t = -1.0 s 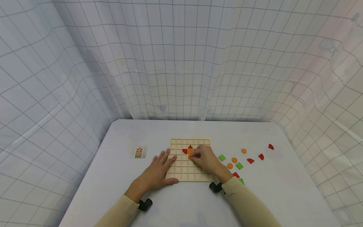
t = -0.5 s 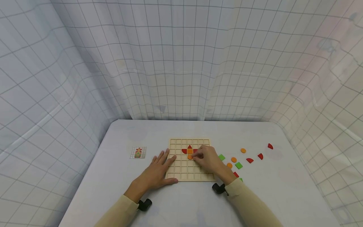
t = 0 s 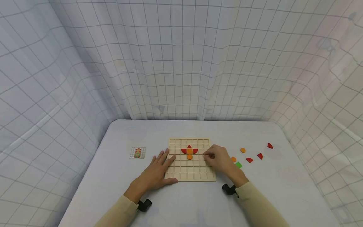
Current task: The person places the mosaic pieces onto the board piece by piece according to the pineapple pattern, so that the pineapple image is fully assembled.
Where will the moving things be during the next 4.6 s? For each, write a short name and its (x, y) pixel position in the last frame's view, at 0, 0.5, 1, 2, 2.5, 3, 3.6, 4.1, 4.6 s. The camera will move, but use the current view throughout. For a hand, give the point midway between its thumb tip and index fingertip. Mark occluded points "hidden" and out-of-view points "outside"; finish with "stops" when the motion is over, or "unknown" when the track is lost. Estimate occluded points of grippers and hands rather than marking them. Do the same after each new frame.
red quarter-circle tile: (235, 174) (235, 174) (234, 173) (231, 171) (229, 167) (226, 165) (218, 163) (213, 160) (208, 157)
right hand: (198, 157) (214, 159) (225, 170) (223, 173) (221, 170) (216, 168) (209, 165) (204, 161) (199, 157)

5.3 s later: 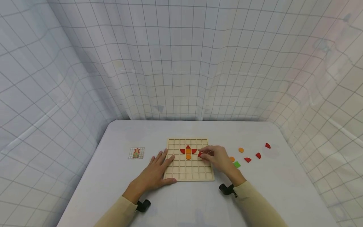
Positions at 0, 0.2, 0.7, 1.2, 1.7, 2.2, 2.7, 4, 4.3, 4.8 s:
right hand: (194, 154) (192, 154) (189, 154) (189, 157) (192, 157) (209, 156) (225, 157) (238, 161) (237, 160) (236, 158)

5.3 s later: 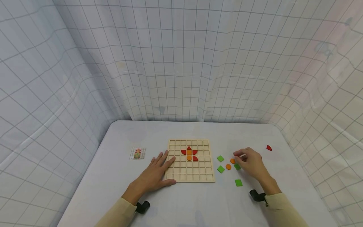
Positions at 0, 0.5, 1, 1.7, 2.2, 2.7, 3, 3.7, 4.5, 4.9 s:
red quarter-circle tile: (238, 156) (226, 154) (211, 154) (194, 154) (185, 155) (184, 158) stops
right hand: (229, 157) (218, 155) (204, 155) (186, 155) (179, 156) (176, 159) (176, 159) (176, 160) (181, 161) (189, 158)

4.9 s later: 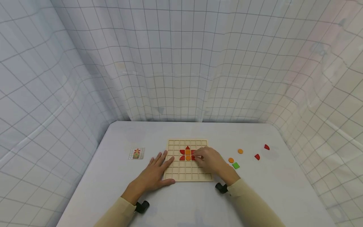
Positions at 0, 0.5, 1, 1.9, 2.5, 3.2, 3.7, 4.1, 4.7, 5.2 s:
green square tile: (219, 158) (219, 158) (219, 158) (219, 158) (215, 157) (197, 163) (190, 165) stops
right hand: (188, 157) (205, 156) (213, 158) (212, 158) (208, 158) (191, 164) (184, 167) stops

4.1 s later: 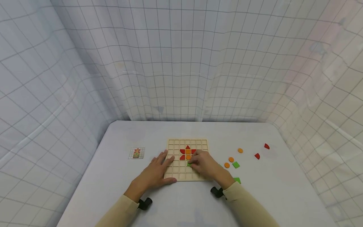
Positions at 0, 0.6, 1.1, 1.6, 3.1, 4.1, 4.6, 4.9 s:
orange round tile: hidden hidden hidden hidden (231, 159) (224, 158) (217, 158) (213, 158)
right hand: (183, 165) (182, 165) (184, 165) (194, 162) (222, 160) (215, 158) (210, 159) (206, 159)

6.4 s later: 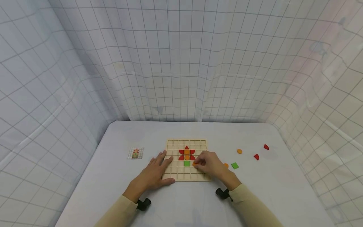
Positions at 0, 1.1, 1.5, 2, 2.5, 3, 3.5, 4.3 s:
right hand: (188, 165) (189, 163) (195, 163) (205, 163) (215, 166) (218, 167) (218, 166) (214, 163)

